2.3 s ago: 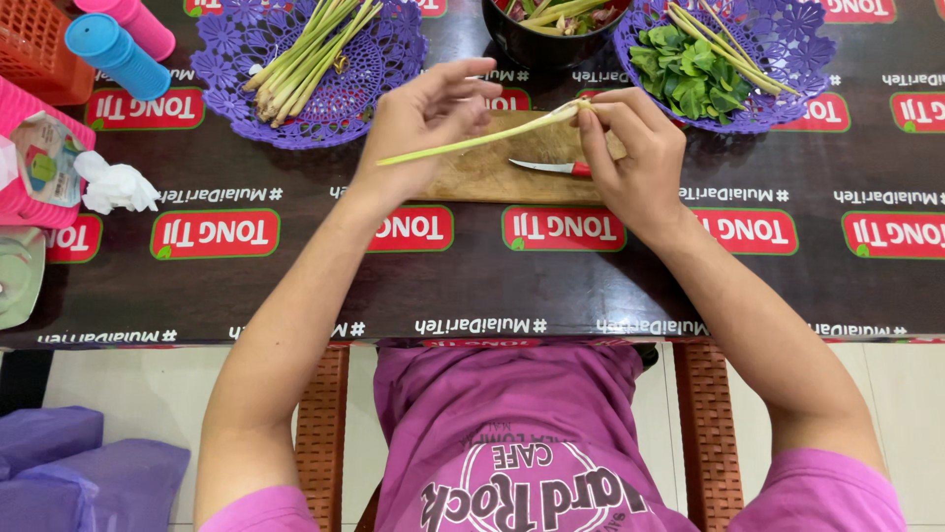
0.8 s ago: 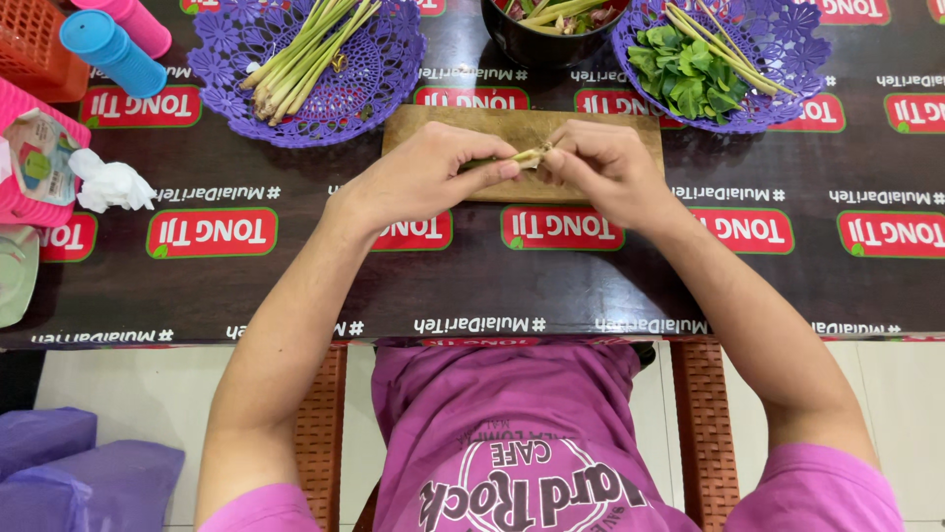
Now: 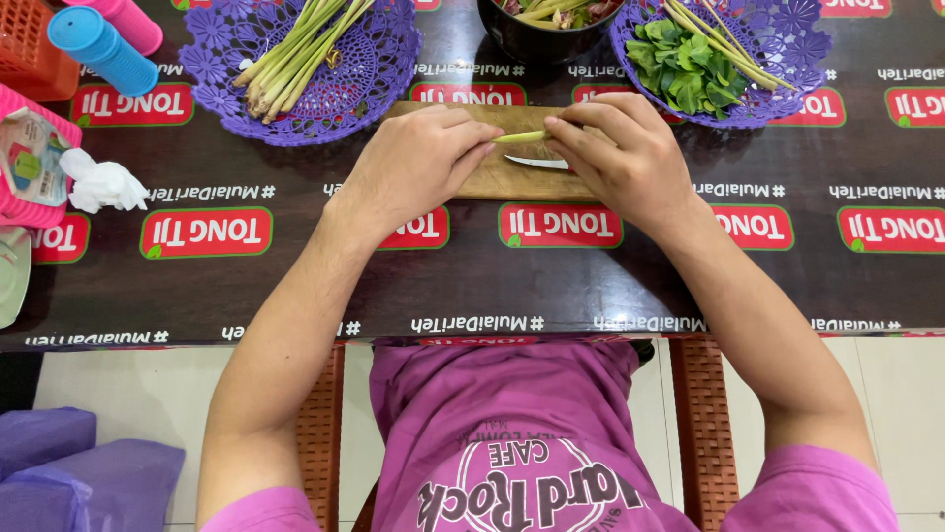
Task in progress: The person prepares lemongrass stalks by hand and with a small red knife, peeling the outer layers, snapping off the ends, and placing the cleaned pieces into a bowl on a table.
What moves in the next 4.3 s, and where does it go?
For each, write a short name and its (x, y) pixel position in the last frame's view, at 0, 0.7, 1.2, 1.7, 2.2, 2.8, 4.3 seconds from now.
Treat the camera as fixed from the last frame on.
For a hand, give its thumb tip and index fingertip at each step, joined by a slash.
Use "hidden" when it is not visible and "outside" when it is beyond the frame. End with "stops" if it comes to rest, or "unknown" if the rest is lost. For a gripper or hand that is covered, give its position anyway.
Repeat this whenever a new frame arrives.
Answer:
pale green lemongrass stalk: (509, 139) (497, 151) (492, 149) (515, 158) (520, 142) (530, 152) (453, 183)
small red-handled knife: (563, 166) (563, 166) (563, 166) (563, 166) (563, 166) (563, 166) (589, 137)
left hand: (494, 148)/(497, 134) (476, 155)/(484, 144) (487, 161)/(486, 129) (508, 161)/(500, 158) (512, 146)/(496, 153) (525, 156)/(514, 158) (493, 141)/(489, 130)
right hand: (548, 138)/(548, 119) (549, 150)/(550, 146) (540, 150)/(536, 146) (541, 142)/(541, 140) (559, 117)/(564, 115) (546, 130)/(565, 134) (597, 150)/(581, 116)

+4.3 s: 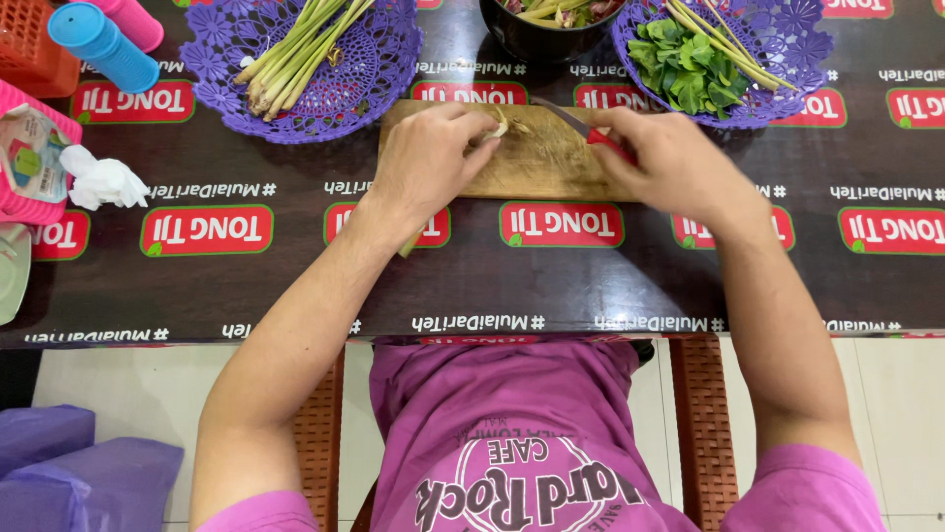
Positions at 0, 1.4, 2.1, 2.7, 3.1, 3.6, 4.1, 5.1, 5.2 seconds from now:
pale green lemongrass stalk: (455, 182) (452, 191) (453, 195) (455, 189) (444, 190) (443, 191) (448, 190) (449, 163) (455, 167)
small red-handled knife: (594, 136) (536, 152) (534, 151) (536, 157) (534, 151) (524, 145) (525, 150) (563, 142) (575, 154)
left hand: (495, 141)/(491, 130) (501, 143)/(492, 145) (504, 143)/(496, 149) (500, 145)/(496, 147) (502, 148)/(498, 143) (502, 150)/(481, 130) (495, 147)/(482, 135) (488, 99)/(485, 72) (496, 100)/(497, 73)
right hand: (599, 149)/(583, 116) (562, 197)/(530, 149) (551, 185)/(525, 149) (569, 200)/(538, 160) (564, 192)/(536, 154) (553, 190)/(527, 149) (554, 196)/(524, 153) (587, 169)/(565, 134) (577, 162)/(567, 125)

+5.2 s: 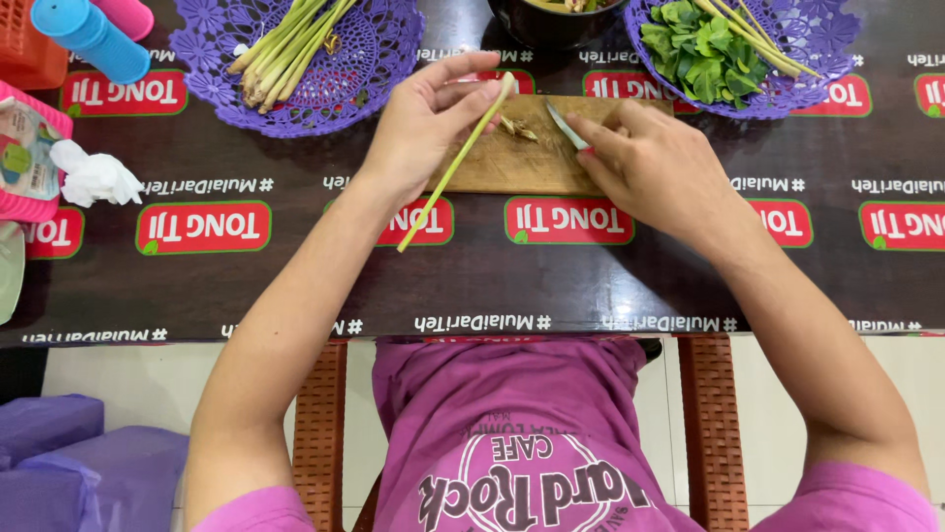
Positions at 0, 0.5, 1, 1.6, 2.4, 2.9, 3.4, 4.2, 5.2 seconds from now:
pale green lemongrass stalk: (456, 161) (483, 153) (516, 65) (556, 51) (573, 52) (634, 25) (669, 25) outside hidden
brownish lemongrass root scrap: (518, 130) (518, 130) (518, 130) (518, 130) (518, 130) (518, 130) (520, 124) (527, 120) (543, 76)
left hand: (498, 91)/(500, 61) (481, 71)/(477, 32) (446, 46)/(429, 12) (457, 61)/(441, 23) (480, 79)/(459, 31) (483, 82)/(476, 37) (508, 132)/(513, 118) (513, 126)/(517, 118) (520, 88)/(518, 67)
right hand: (584, 155)/(574, 116) (476, 216)/(476, 231) (596, 96)/(591, 87) (615, 83)/(636, 53) (647, 60)/(656, 43) (720, 18)/(730, 6) outside outside outside

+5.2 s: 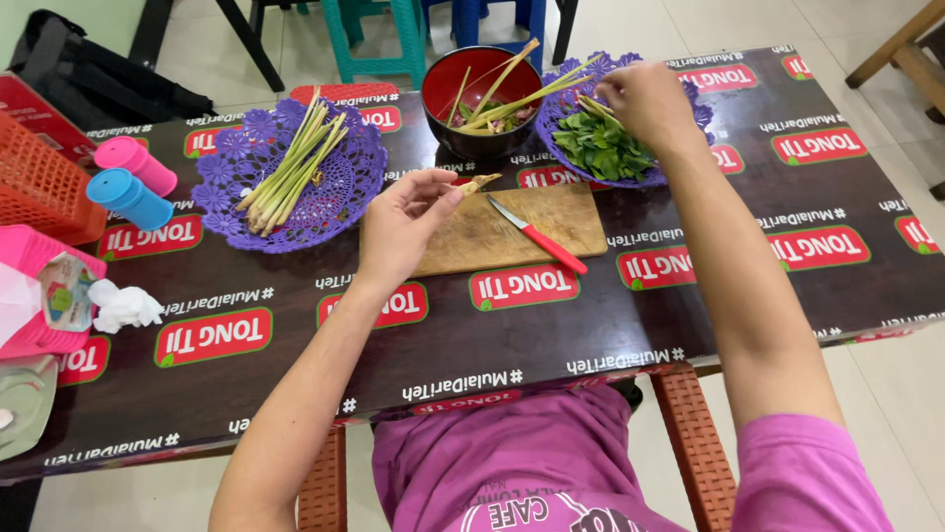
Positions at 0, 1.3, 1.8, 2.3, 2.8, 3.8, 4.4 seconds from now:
pale green lemongrass stalk: hidden hidden hidden hidden (333, 135) (527, 143) (527, 151)
left hand: (458, 193)/(455, 180) (369, 169)/(369, 146) (290, 206)/(277, 189) (272, 186)/(272, 179) (344, 155)/(336, 141) (475, 231)/(477, 214) (483, 244)/(473, 213)
right hand: (598, 87)/(600, 88) (496, 119)/(485, 92) (498, 185)/(481, 175) (503, 185)/(486, 173) (484, 204)/(474, 194) (512, 171)/(514, 162) (502, 179)/(501, 167)

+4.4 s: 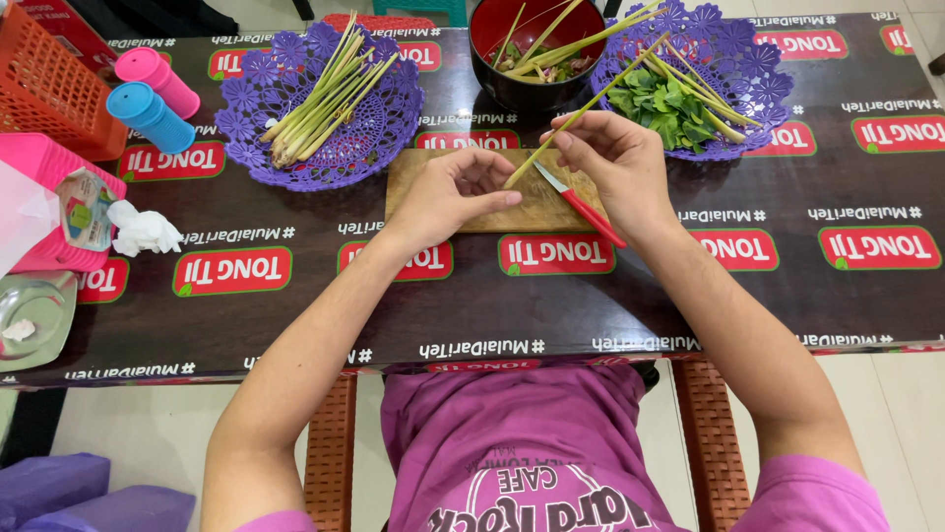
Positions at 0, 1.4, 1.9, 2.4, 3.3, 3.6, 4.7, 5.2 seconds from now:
pale green lemongrass stalk: (586, 106) (601, 94) (508, 95) (458, 101) (439, 103) (451, 101) (433, 100) (456, 101)
left hand: (522, 207)/(514, 171) (518, 179)/(524, 169) (524, 188)/(524, 163) (502, 161)/(511, 159) (492, 148)/(488, 159) (506, 159)/(497, 167) (490, 144)/(478, 158) (511, 157)/(495, 164)
right hand: (554, 136)/(554, 121) (531, 163)/(535, 138) (520, 171)/(525, 156) (522, 173)/(531, 138) (517, 174)/(512, 153) (506, 185)/(511, 173) (521, 174)/(518, 163) (505, 186)/(507, 175)

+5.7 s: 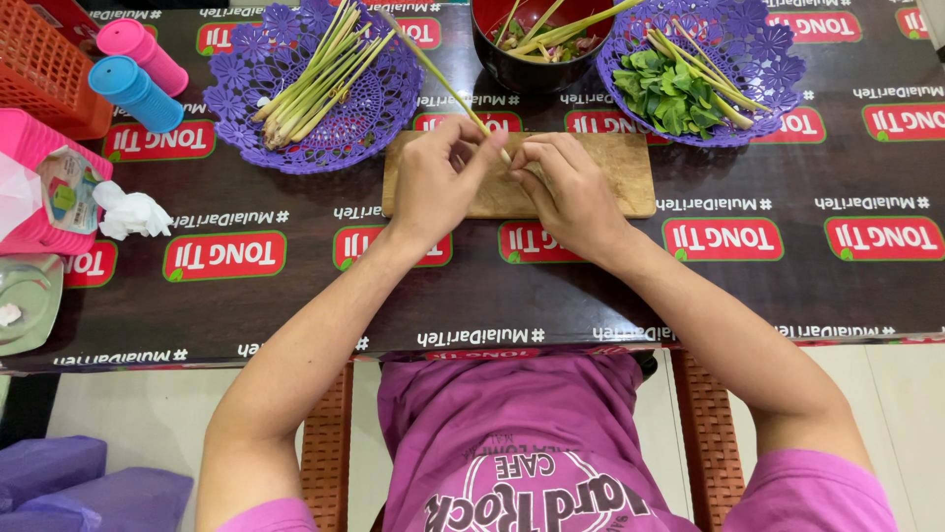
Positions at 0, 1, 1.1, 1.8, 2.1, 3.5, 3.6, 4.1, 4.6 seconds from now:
small red-handled knife: (570, 178) (570, 178) (570, 178) (570, 178) hidden (548, 186) (543, 192) (527, 191) (524, 190)
pale green lemongrass stalk: (444, 84) (503, 47) (517, 39) (435, 148) (445, 173) (482, 184) stops
left hand: (507, 135)/(492, 145) (530, 190)/(521, 108) (528, 189)/(529, 119) (522, 161)/(519, 144) (516, 158)/(508, 157) (499, 183)/(498, 178) stops
right hand: (517, 168)/(517, 167) (560, 120)/(570, 110) (570, 112)/(579, 104) (532, 168)/(538, 152) (530, 157)/(535, 154) (555, 201)/(546, 176) (554, 207)/(543, 186) (552, 222)/(535, 201) (549, 217)/(530, 193)

